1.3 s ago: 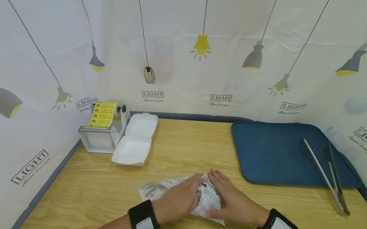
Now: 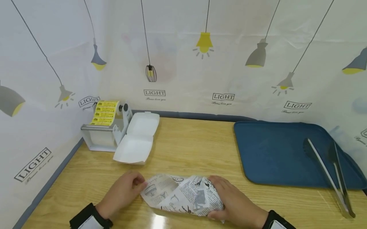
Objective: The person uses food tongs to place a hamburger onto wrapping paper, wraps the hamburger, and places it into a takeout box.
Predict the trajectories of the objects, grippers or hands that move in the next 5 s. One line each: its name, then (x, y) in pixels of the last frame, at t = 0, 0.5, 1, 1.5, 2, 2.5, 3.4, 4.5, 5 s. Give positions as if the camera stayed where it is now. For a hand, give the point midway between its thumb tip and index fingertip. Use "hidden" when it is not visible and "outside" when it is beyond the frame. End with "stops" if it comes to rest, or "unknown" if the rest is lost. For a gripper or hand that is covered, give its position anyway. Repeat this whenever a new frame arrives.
hamburger wrapped in newsprint-pattern paper: (193, 195) (193, 196) (199, 196) (203, 197) stops
left hand: (148, 180) (154, 173) (183, 174) (200, 178) (206, 185) (205, 190) (206, 188) (201, 196) (200, 196)
right hand: (206, 191) (206, 191) (207, 191) (208, 191) (206, 193) (211, 186) (208, 183) (206, 188) (211, 190)

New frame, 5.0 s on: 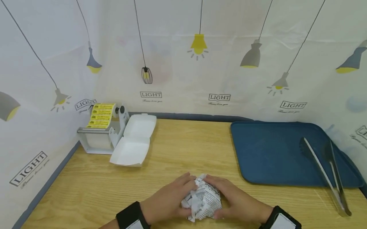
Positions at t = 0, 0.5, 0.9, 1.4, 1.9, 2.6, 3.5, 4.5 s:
yellow sticker label: hidden hidden hidden hidden hidden hidden (92, 131) (101, 128)
left hand: (197, 197) (196, 196) (196, 196) (197, 195) (128, 142) (93, 139) (83, 133) (91, 126)
right hand: (208, 191) (203, 191) (200, 190) stops

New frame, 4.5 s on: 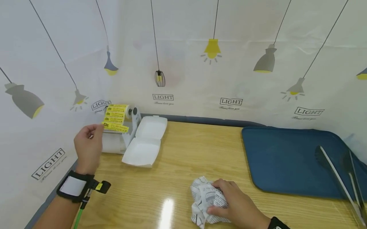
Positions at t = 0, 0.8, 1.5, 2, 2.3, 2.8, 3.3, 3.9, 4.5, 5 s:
yellow sticker label: (116, 128) (219, 188) (214, 191) (215, 192) stops
left hand: (107, 125) (209, 176) (203, 181) (210, 184) (212, 191) (212, 191) (210, 196) (210, 195) (199, 179) (145, 163)
right hand: (208, 193) (209, 192) (209, 194) (209, 194) (209, 194) (213, 188) (216, 193) stops

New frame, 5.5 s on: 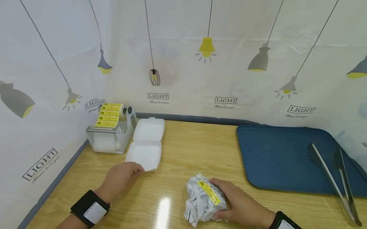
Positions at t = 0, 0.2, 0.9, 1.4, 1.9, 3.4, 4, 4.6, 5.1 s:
hamburger wrapped in newsprint-pattern paper: (206, 201) (206, 201) (207, 203) (205, 204) (211, 204) (168, 187) (172, 192) (182, 200) (187, 198)
white clamshell takeout box with green printed lid: (147, 143) (158, 147) (168, 170) (167, 167) (167, 167) (167, 167) (173, 169) (185, 176) (187, 181)
yellow sticker label: (210, 194) (211, 194) (211, 196) (210, 196) (213, 197) (170, 179) (175, 185) (187, 194) (192, 190)
left hand: (145, 170) (154, 175) (169, 207) (202, 195) (206, 199) (171, 181) (176, 187) (187, 196) (162, 156)

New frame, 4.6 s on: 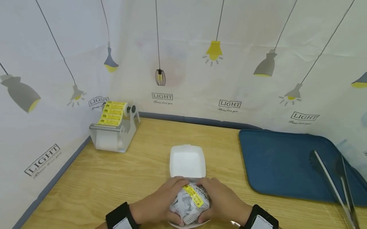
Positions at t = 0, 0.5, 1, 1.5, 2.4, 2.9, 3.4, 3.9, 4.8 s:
white clamshell takeout box with green printed lid: (188, 178) (191, 183) (194, 181) (197, 173) (198, 190) (198, 191) (199, 191) (202, 190) (202, 190)
left hand: (190, 198) (165, 156) (172, 146) (173, 139) (188, 189) (188, 191) (191, 194) (193, 182) (192, 181)
right hand: (195, 197) (207, 170) (210, 147) (219, 141) (206, 188) (208, 196) (210, 197) (204, 184) (202, 182)

